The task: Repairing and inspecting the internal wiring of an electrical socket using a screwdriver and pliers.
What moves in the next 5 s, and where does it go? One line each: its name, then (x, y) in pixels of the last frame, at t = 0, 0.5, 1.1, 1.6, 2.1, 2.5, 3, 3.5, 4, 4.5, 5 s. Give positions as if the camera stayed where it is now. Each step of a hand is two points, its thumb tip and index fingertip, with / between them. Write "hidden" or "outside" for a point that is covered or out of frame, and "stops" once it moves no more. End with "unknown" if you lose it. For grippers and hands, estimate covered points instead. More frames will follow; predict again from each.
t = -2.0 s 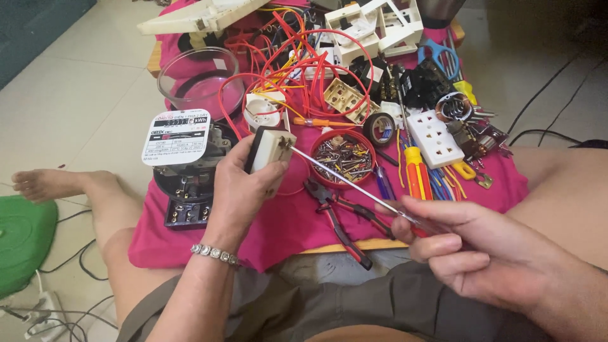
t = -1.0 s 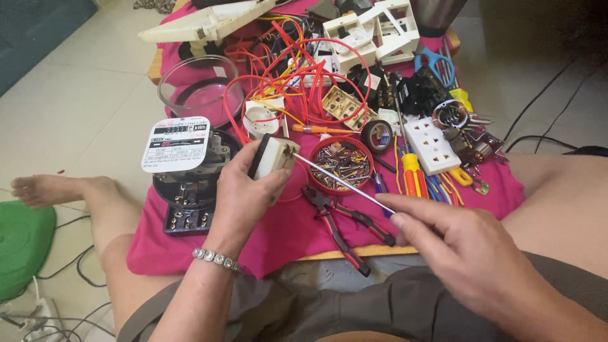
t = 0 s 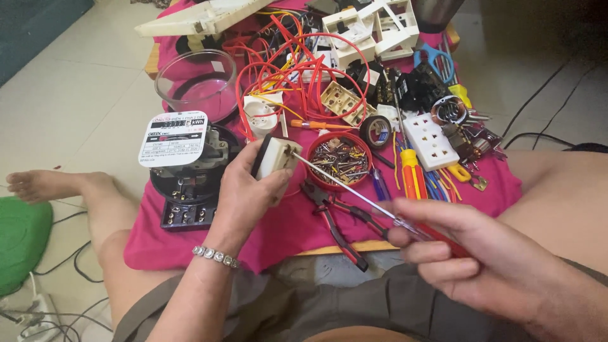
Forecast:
long red-handled screwdriver: (386, 211) (383, 215) (377, 216) (372, 214) (379, 210) (377, 218) (358, 194) (324, 152) (324, 141) (332, 144) (331, 146)
cream socket cover: (279, 162) (277, 165) (274, 168) (269, 167) (274, 171) (271, 172) (269, 168) (302, 178) (303, 177) (321, 168) (322, 168)
black wired socket base: (261, 158) (260, 161) (256, 162) (253, 162) (256, 165) (252, 165) (268, 173) (285, 182) (279, 177) stops
left hand: (285, 176)/(278, 145) (283, 180)/(274, 147) (279, 180)/(274, 150) (277, 178)/(268, 149) (281, 182)/(274, 150) (278, 180)/(271, 150) (249, 145)/(270, 143) (281, 155)/(291, 136) (264, 149)/(283, 140) (253, 149)/(282, 153) (258, 148)/(281, 152)
right hand: (408, 205)/(403, 234) (401, 221)/(370, 212) (386, 223)/(362, 210) (389, 211)/(372, 218) (396, 199)/(407, 217) (373, 213)/(348, 199) (340, 205)/(328, 199) (299, 178)/(313, 160) (302, 170)/(309, 158) (333, 152)/(319, 166) (336, 149)/(319, 163)

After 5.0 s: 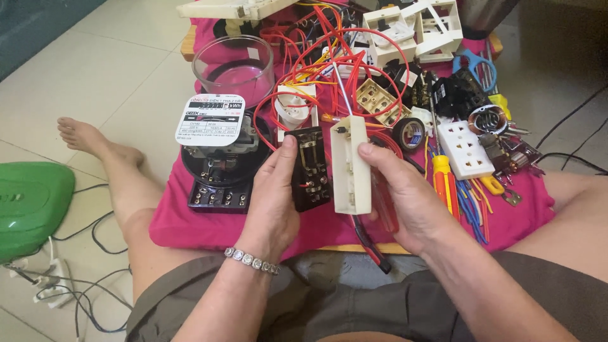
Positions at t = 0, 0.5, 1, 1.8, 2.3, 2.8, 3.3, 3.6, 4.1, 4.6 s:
long red-handled screwdriver: (363, 144) (366, 136) (366, 134) (360, 116) (360, 127) (365, 120) (367, 134) (367, 139) (378, 139) (380, 137)
cream socket cover: (351, 165) (345, 168) (341, 165) (335, 156) (332, 167) (344, 166) (343, 170) (340, 168) (354, 155) (352, 159)
black wired socket base: (308, 168) (313, 162) (322, 156) (311, 153) (306, 156) (321, 151) (324, 150) stops
left hand: (288, 140)/(309, 146) (305, 141)/(319, 146) (323, 147)/(322, 129) (339, 151)/(332, 135) (323, 151)/(323, 129) (334, 157)/(329, 125) (331, 146)/(339, 137) (331, 143)/(339, 138) (350, 174)/(338, 142) (347, 175)/(337, 146)
right hand: (369, 148)/(348, 160) (354, 162)/(344, 145) (349, 165)/(347, 144) (340, 173)/(353, 143) (352, 161)/(348, 141) (358, 153)/(351, 147) (357, 147)/(345, 144) (357, 153)/(344, 150) (371, 153)/(355, 140) (368, 155)/(357, 140)

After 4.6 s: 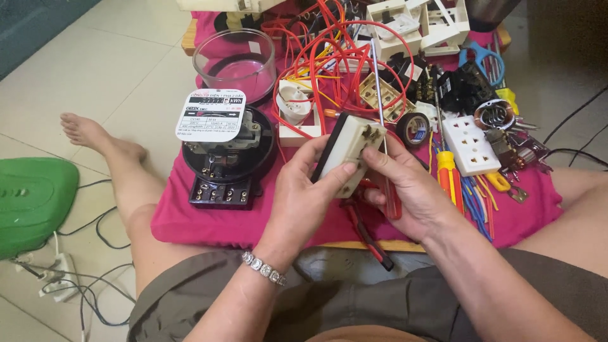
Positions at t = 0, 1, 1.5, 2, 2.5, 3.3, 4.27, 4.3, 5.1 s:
long red-handled screwdriver: (383, 133) (398, 158) (388, 149) (386, 127) (387, 126) (381, 154) (407, 209) (407, 209) (407, 220)
cream socket cover: (354, 155) (324, 156) (339, 161) (369, 156) (367, 151) (331, 147) (315, 138) stops
black wired socket base: (330, 149) (302, 148) (315, 149) (347, 152) (344, 147) hidden (295, 134) stops
left hand: (349, 172)/(338, 142) (329, 159)/(319, 132) (338, 154)/(327, 122) (383, 176)/(368, 131) (381, 170)/(364, 128) (322, 139)/(323, 130) (324, 149)/(313, 122) stops
right hand: (370, 150)/(359, 136) (387, 196)/(382, 157) (376, 203)/(374, 163) (366, 196)/(386, 142) (368, 190)/(387, 138) (358, 184)/(364, 155) (428, 232)/(408, 210) (427, 232)/(408, 211) (433, 226)/(414, 243)

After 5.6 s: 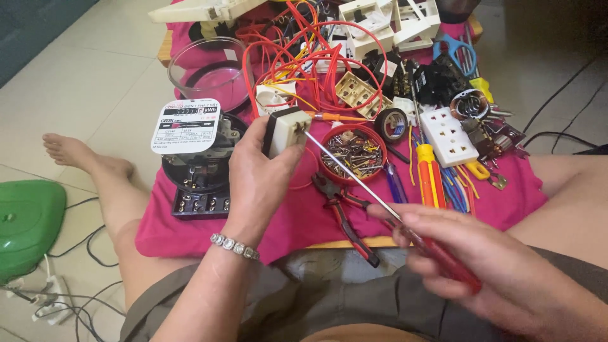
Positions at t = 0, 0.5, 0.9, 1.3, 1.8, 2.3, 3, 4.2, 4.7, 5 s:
long red-handled screwdriver: (391, 211) (390, 201) (388, 185) (391, 187) (389, 188) (393, 200) (394, 203) (394, 209) (396, 201) (391, 191)
cream socket cover: (289, 137) (285, 135) (284, 139) (286, 140) (285, 145) (287, 149) (289, 152) (290, 146) stops
black wired socket base: (271, 134) (267, 132) (266, 137) (268, 137) (267, 141) (268, 145) (272, 147) (272, 142) stops
left hand: (299, 148)/(285, 121) (295, 146)/(282, 122) (293, 151)/(284, 128) (296, 151)/(282, 127) (293, 153)/(275, 126) (294, 159)/(280, 133) (297, 160)/(284, 137) (298, 155)/(276, 127) stops
right hand: (410, 212)/(400, 239) (422, 214)/(390, 206) (412, 224)/(409, 172) (422, 230)/(412, 193) (419, 229)/(404, 192) (416, 231)/(400, 198) (415, 236)/(398, 198) (428, 215)/(405, 232) (430, 202)/(405, 214) (415, 230)/(401, 192)

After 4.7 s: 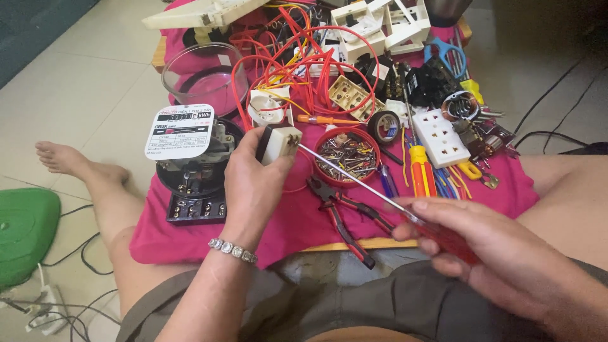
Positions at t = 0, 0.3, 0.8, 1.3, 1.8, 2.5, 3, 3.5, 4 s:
right hand: (422, 203)/(398, 215) (408, 230)/(394, 193) (403, 227)/(395, 195) (423, 213)/(395, 221) (409, 212)/(386, 227) (401, 227)/(396, 192) (405, 206)/(394, 250) (397, 231)/(398, 213) (391, 212)/(390, 210)

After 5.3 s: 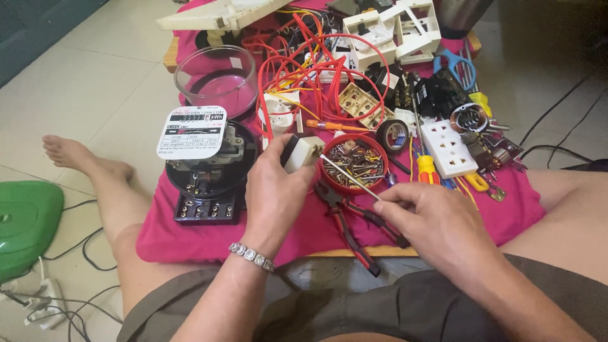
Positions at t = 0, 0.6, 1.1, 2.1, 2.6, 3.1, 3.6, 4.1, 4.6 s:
long red-handled screwdriver: (399, 212) (400, 197) (391, 206) (401, 200) (390, 185) (391, 187) (382, 183) (380, 174) (383, 186)
cream socket cover: (304, 157) (302, 157) (305, 154) (313, 155) (324, 159) stops
black wired socket base: (289, 151) (286, 152) (290, 149) (296, 152) (310, 155) stops
left hand: (314, 167)/(291, 141) (308, 170)/(286, 139) (311, 167)/(296, 137) (322, 169)/(303, 138) (335, 176)/(321, 143) (333, 174)/(317, 142) (332, 172)/(316, 142) (336, 178)/(318, 148) (336, 179)/(315, 150)
right hand: (383, 208)/(384, 214) (377, 192)/(379, 191) (369, 191)/(361, 196) (364, 151)/(350, 171) (346, 147)/(349, 168) (341, 150)/(347, 171) (339, 157)/(342, 159) (341, 159)/(347, 159) (341, 155)/(347, 174)

